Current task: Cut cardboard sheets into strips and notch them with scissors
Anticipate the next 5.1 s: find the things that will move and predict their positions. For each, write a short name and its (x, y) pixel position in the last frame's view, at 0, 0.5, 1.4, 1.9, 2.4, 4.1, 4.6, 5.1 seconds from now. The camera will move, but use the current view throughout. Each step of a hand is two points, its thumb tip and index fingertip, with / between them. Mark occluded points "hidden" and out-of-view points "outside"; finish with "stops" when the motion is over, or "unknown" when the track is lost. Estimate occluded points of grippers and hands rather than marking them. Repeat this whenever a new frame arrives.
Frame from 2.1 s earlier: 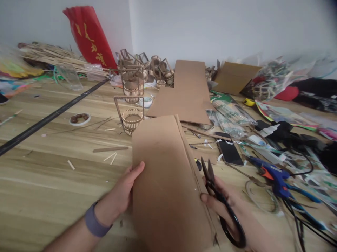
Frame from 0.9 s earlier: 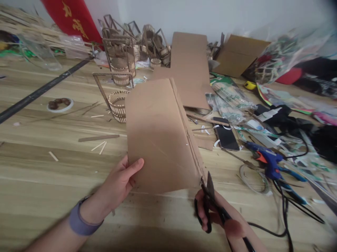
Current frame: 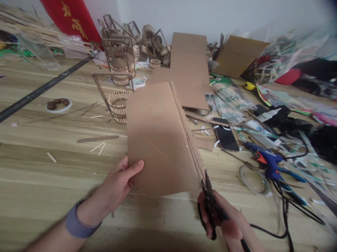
brown cardboard sheet with a rounded corner: (160, 141) (160, 140) (160, 141) (160, 142) (160, 141) (167, 145) (172, 159) (165, 144)
black scissors: (213, 206) (214, 208) (212, 209) hidden hidden hidden (234, 200) (227, 227)
left hand: (146, 158)/(148, 149) (148, 159)/(148, 146) (147, 159)/(148, 147) (146, 158)/(145, 145) (147, 160)/(149, 147) (150, 163)/(152, 152) (153, 167)/(155, 158) (152, 164)/(151, 151)
right hand: (204, 194)/(198, 203) (206, 206)/(198, 208) (213, 215)/(199, 213) unknown

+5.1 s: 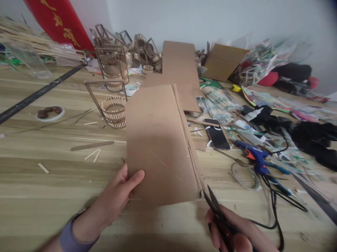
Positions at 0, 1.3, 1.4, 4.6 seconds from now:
brown cardboard sheet with a rounded corner: (160, 146) (166, 158) (166, 158) (168, 163)
black scissors: (221, 223) (219, 209) (218, 209) hidden
left hand: (147, 167)/(146, 154) (152, 176)/(157, 163) (152, 176)/(157, 163) (155, 183)/(158, 167)
right hand: (219, 214)/(206, 226) (226, 205)/(201, 196) (226, 206)/(200, 195) unknown

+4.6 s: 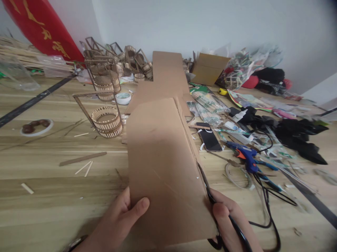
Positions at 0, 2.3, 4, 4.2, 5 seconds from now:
brown cardboard sheet with a rounded corner: (162, 171) (164, 187) (163, 183) stops
black scissors: hidden (227, 200) (221, 216) (220, 215) (216, 213)
left hand: (149, 193)/(153, 175) (149, 190)/(154, 185) stops

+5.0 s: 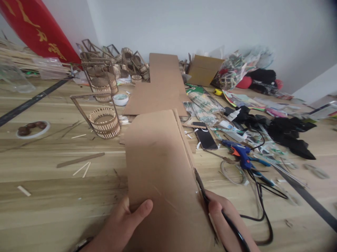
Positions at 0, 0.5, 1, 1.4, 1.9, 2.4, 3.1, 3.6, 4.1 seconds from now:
black scissors: (212, 207) (210, 204) (212, 205) (209, 198) (208, 197) (207, 197) (210, 202) (255, 201) (222, 182)
left hand: (150, 195)/(151, 184) (150, 195)/(153, 190) (149, 195)/(151, 188) (149, 196)/(152, 192) (150, 197)/(151, 197) unknown
right hand: (207, 199)/(195, 214) (205, 200)/(196, 213) (207, 199)/(196, 211) (199, 192)/(198, 209) (197, 193)/(196, 209) (192, 192)/(193, 205) (206, 204)/(200, 216) (237, 198)/(229, 189) (197, 181)/(209, 174)

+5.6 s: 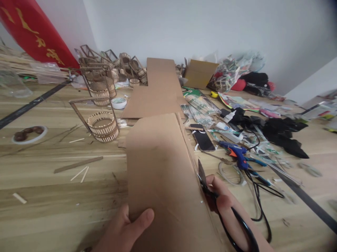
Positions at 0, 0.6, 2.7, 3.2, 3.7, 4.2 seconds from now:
brown cardboard sheet with a rounded corner: (162, 188) (161, 187) (157, 185) (155, 189) stops
black scissors: (212, 196) (210, 196) (206, 185) (201, 180) (202, 179) (197, 173)
narrow cardboard strip: hidden hidden (195, 171) (194, 168) (194, 164) (190, 159)
left hand: (149, 205)/(151, 205) (152, 207)/(155, 200) (145, 202)/(148, 192) (146, 198)/(144, 196) (148, 200)/(145, 199) (147, 199)/(146, 197)
right hand: (220, 195)/(201, 195) (210, 195)/(204, 196) (191, 183)/(200, 180) (186, 175)/(196, 175) (185, 173)/(195, 170) (182, 168)/(195, 166)

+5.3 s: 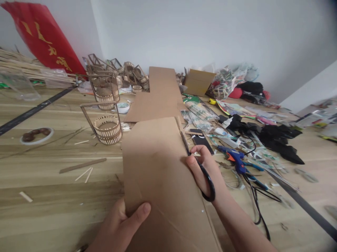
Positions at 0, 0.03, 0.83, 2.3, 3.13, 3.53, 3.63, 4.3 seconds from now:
brown cardboard sheet with a rounded corner: (159, 192) (158, 192) (161, 193) (158, 186) (156, 142) (153, 147) (151, 149) (149, 152)
black scissors: (195, 162) (195, 162) (192, 152) (201, 139) (215, 193) (201, 202) (198, 200) (195, 205)
left hand: (149, 199)/(149, 198) (149, 199)/(149, 198) (150, 199)/(150, 196) (148, 191)/(149, 190) (156, 175)/(155, 176) (154, 172)/(152, 172) (152, 174)/(150, 173) (149, 178)/(148, 181)
right hand: (181, 155)/(191, 154) (181, 155)/(191, 154) (179, 146)/(188, 144) (198, 129)/(191, 132) (228, 193)/(197, 188) (205, 202)/(186, 204) (204, 202)/(182, 202) (199, 199)/(181, 207)

